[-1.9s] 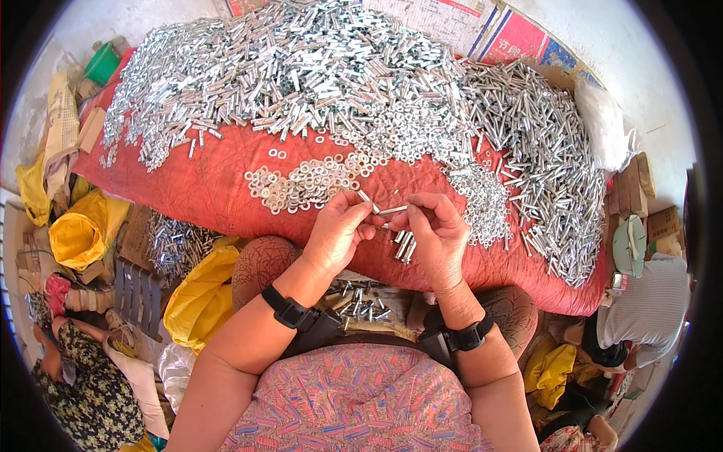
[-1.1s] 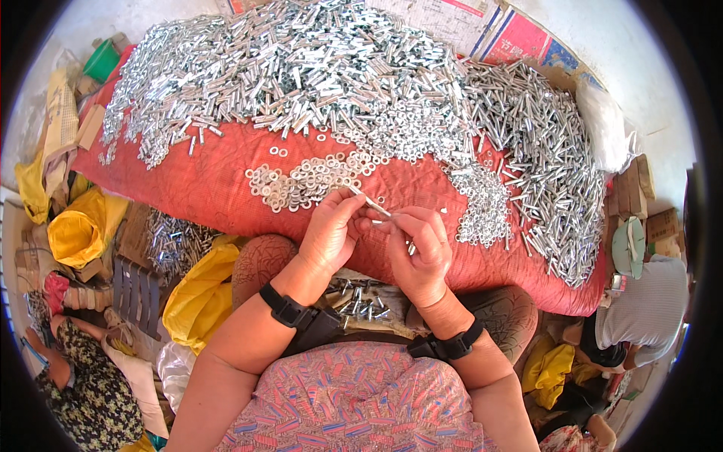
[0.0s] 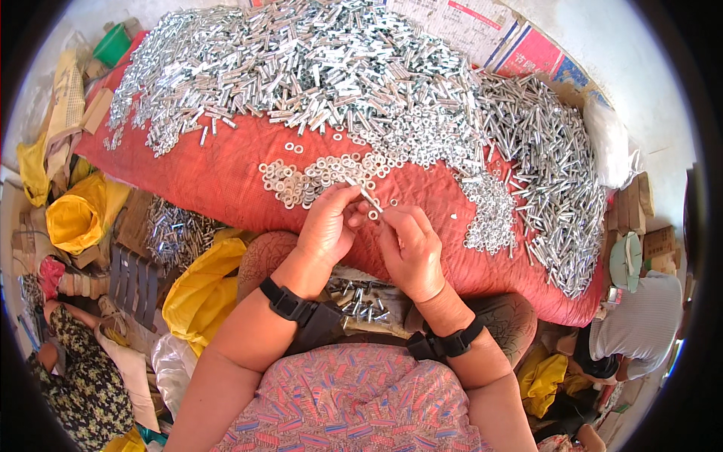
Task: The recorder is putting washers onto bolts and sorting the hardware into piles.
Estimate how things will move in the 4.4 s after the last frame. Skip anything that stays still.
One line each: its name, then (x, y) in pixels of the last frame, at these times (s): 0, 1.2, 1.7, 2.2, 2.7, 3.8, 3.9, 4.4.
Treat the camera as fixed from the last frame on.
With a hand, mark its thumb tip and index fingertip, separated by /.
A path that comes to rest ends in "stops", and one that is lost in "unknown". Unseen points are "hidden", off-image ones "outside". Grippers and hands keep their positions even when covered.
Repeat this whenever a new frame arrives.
silver threaded bolt: (371, 200) hidden (377, 204) (379, 208) (379, 209) (381, 212) (381, 215) (384, 217)
flat silver washer: (393, 202) (367, 197) hidden hidden hidden hidden hidden hidden
left hand: (355, 188)/(358, 191) (353, 190)/(362, 197) (371, 200)/(373, 201) (374, 205)/(377, 205) (373, 197)/(378, 198) (375, 200)/(378, 199) (377, 203)/(381, 201) (381, 204)/(383, 201)
right hand: (386, 226)/(386, 214) (379, 208)/(378, 202) (389, 207)/(389, 203) (389, 211)/(390, 207) (414, 168)/(417, 166) (396, 220)/(397, 213) (393, 220)/(391, 210) (392, 228)/(392, 220)

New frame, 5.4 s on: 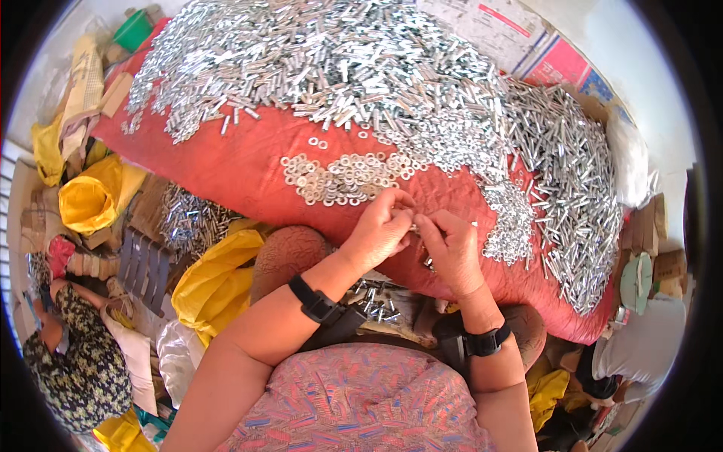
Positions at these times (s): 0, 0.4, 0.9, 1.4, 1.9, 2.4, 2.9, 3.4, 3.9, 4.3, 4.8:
silver threaded bolt: hidden hidden hidden (414, 225) (425, 239) (438, 233) stops
small hex nut: (415, 226) (415, 226) (415, 226) (420, 224) (427, 236) (443, 223) stops
silver metal sleeve: hidden hidden hidden hidden hidden hidden hidden (409, 200) (413, 211) (403, 208) (417, 228)
silver threaded bolt: hidden hidden hidden hidden hidden hidden hidden hidden (432, 213) (419, 226) (416, 232)
left hand: (413, 212)/(413, 205) (412, 208)/(411, 203) (412, 210)/(412, 204) (412, 208)/(412, 202) (420, 231)/(422, 217) (374, 136)/(363, 124) (381, 149)/(381, 143) (408, 211)/(410, 206) (403, 215)/(409, 213) (410, 212)/(411, 218) (420, 231)/(416, 239)
right hand: (421, 222)/(428, 233) (419, 215)/(418, 217) (422, 224)/(417, 228) (430, 214)/(429, 226) (437, 216)/(437, 225) (531, 216)/(530, 208) (538, 228)/(536, 221) (467, 219)/(468, 212) (438, 224)/(437, 215) (426, 240)/(428, 222) (492, 211)/(496, 213)

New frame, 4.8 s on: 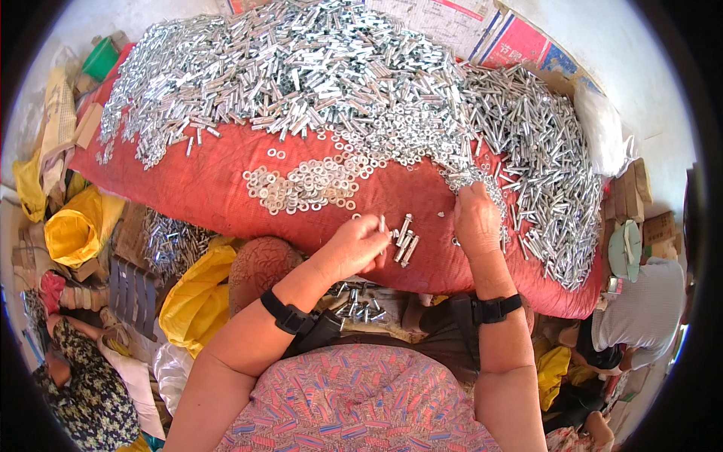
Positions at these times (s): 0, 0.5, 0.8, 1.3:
silver metal sleeve: (382, 225) (334, 196) hidden hidden
silver threaded bolt: (382, 228) (335, 200) hidden hidden
left hand: (385, 228)/(383, 236) (332, 183)/(349, 198) (336, 189)/(342, 194) (342, 197)/(346, 197)
right hand: (460, 198)/(464, 200) (434, 196)/(435, 196) (363, 230)/(366, 229) (363, 219)/(365, 216)

